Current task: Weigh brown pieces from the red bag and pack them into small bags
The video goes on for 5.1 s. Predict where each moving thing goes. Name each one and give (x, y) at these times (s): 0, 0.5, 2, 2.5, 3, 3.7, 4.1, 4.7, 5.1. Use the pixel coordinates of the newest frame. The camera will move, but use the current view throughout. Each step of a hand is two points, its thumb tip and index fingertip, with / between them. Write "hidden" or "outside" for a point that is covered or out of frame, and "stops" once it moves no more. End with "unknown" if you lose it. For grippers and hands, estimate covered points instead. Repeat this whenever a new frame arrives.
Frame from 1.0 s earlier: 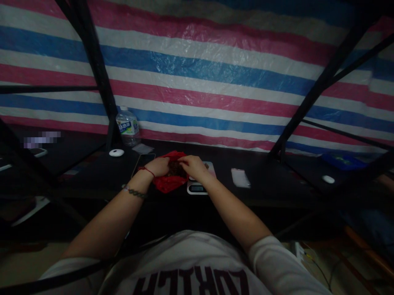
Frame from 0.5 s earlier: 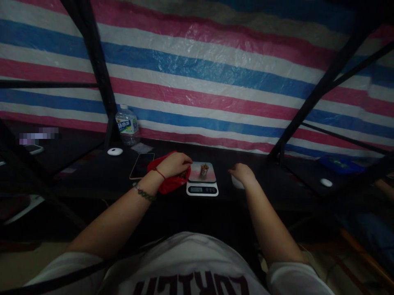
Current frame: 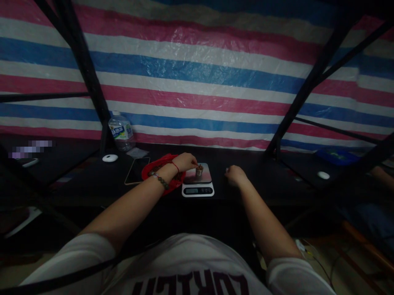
small clear zip bag: (234, 178) (234, 178) (234, 178) (234, 178) (234, 178) (234, 178) (234, 176) (195, 172) (199, 179)
left hand: (198, 167)/(197, 167) (178, 164)/(177, 166) unknown
right hand: (226, 174)/(228, 175) (227, 169)/(230, 173) (229, 172)/(228, 175) (225, 175)/(228, 175) (230, 170)/(232, 173) (235, 164)/(237, 165) (236, 163)/(238, 165) (202, 162)/(201, 165) (202, 169)/(201, 172)

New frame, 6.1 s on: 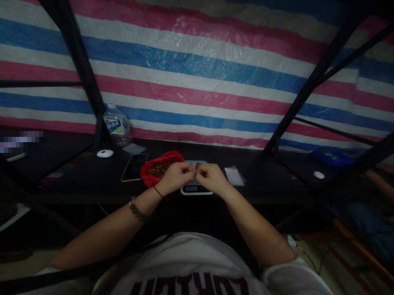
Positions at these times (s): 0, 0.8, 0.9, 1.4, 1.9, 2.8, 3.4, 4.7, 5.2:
small clear measuring cup: (198, 168) (198, 168) (198, 168) (198, 170) (201, 164) (199, 165) (211, 158) hidden hidden
small clear zip bag: (194, 171) (191, 173) (189, 174) (182, 167) (185, 168) (193, 169) (168, 159) (140, 148) (137, 151)
left hand: (193, 173)/(190, 178) (196, 182)/(197, 169) (194, 188)/(199, 165) (192, 172)/(189, 162) (194, 175)/(190, 164) (201, 176)/(196, 160) (175, 149)/(173, 140) (151, 135)/(150, 127) (152, 136)/(152, 128)
right hand: (196, 173)/(200, 179) (193, 176)/(190, 172) (191, 179)/(189, 173) (198, 166)/(202, 157) (199, 168)/(198, 160) (200, 168)/(196, 156) (207, 164)/(207, 148) (165, 177)/(155, 169) (170, 171)/(164, 173)

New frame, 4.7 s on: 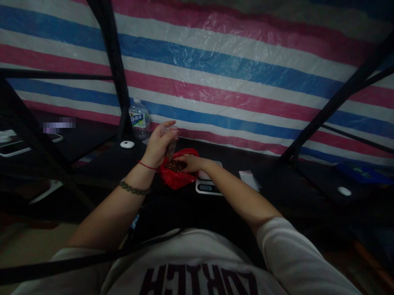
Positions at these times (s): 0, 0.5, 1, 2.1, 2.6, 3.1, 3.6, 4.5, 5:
small clear zip bag: (171, 143) (172, 145) (171, 144) (174, 144) (176, 146) (177, 148) stops
left hand: (177, 131)/(175, 123) (177, 132)/(177, 124) (178, 132)/(176, 124) (182, 136)/(181, 128) (186, 139)/(184, 132) (188, 141)/(185, 133) (187, 141)/(185, 132) (187, 141)/(185, 133) (189, 144)/(187, 135)
right hand: (180, 173)/(172, 164) (185, 167)/(179, 169) (182, 166)/(178, 166) (184, 166)/(180, 167) (211, 158)/(205, 155) (216, 165)/(212, 163) (216, 166)/(213, 164) (217, 167)/(210, 164) (217, 161)/(210, 160)

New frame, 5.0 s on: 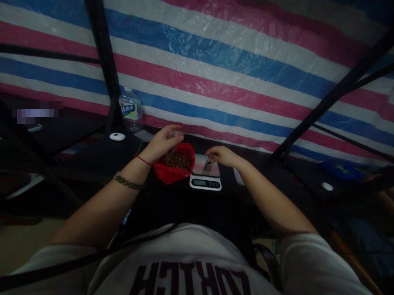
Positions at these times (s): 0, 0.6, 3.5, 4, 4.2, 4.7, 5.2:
small clear measuring cup: (208, 166) (218, 151) hidden hidden hidden (206, 166) (206, 166)
small clear zip bag: (173, 141) (180, 144) (173, 140) stops
left hand: (184, 137)/(182, 129) (189, 145)/(188, 135) (181, 140)/(181, 130) (182, 141)/(182, 131) (182, 141)/(182, 132) (182, 142)/(182, 133) (185, 143)/(185, 135)
right hand: (212, 156)/(205, 156) (215, 155)/(214, 149) unknown

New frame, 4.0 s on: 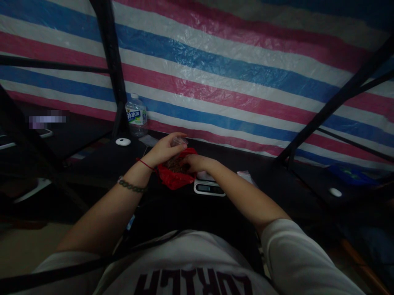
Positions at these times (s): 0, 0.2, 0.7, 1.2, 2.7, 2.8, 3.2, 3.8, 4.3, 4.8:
small clear measuring cup: hidden hidden (210, 171) (210, 171) (210, 171) (210, 171) (210, 171) (210, 171) (210, 171) (215, 163)
small clear zip bag: (178, 145) (178, 145) (179, 145) (180, 146) (181, 146) (180, 146) (180, 147) (182, 148) (188, 156) (194, 163)
left hand: (187, 146)/(187, 137) (187, 147)/(187, 137) (187, 147)/(187, 138) (190, 149)/(190, 140) (188, 149)/(188, 140) (188, 149)/(189, 140) (189, 150)/(189, 140) (190, 152)/(191, 142) (197, 160)/(195, 149) (203, 166)/(198, 163)
right hand: (188, 173)/(181, 171) (187, 170)/(183, 171) (192, 164)/(189, 165) (215, 166)/(211, 166) (191, 165)/(187, 165) (187, 170)/(181, 169) (186, 168)/(184, 171) (186, 164)/(183, 167) (203, 153)/(201, 150) (210, 169)/(209, 158)

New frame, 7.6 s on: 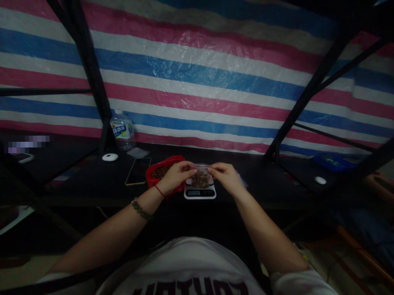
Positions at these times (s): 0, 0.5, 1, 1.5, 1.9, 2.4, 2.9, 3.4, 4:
small clear measuring cup: hidden hidden hidden hidden hidden hidden (200, 174) (200, 174) (187, 165)
small clear zip bag: (201, 177) (202, 178) (202, 178) (199, 183) (201, 187) (201, 179) (224, 157) (221, 161) (217, 166)
left hand: (199, 172)/(198, 170) (197, 171)/(194, 172) (197, 172)/(194, 173) (199, 175)/(197, 176) (200, 178)/(200, 179) (196, 171)/(195, 172) (178, 163)/(181, 162) (179, 181)/(177, 172) (175, 181)/(172, 178)
right hand: (207, 170)/(207, 172) (207, 170)/(209, 170) (205, 171)/(207, 171) (202, 175)/(202, 175) (201, 178)/(199, 178) (207, 171)/(207, 172) (228, 153)/(225, 156) (210, 159)/(210, 158) (185, 172)/(183, 162)

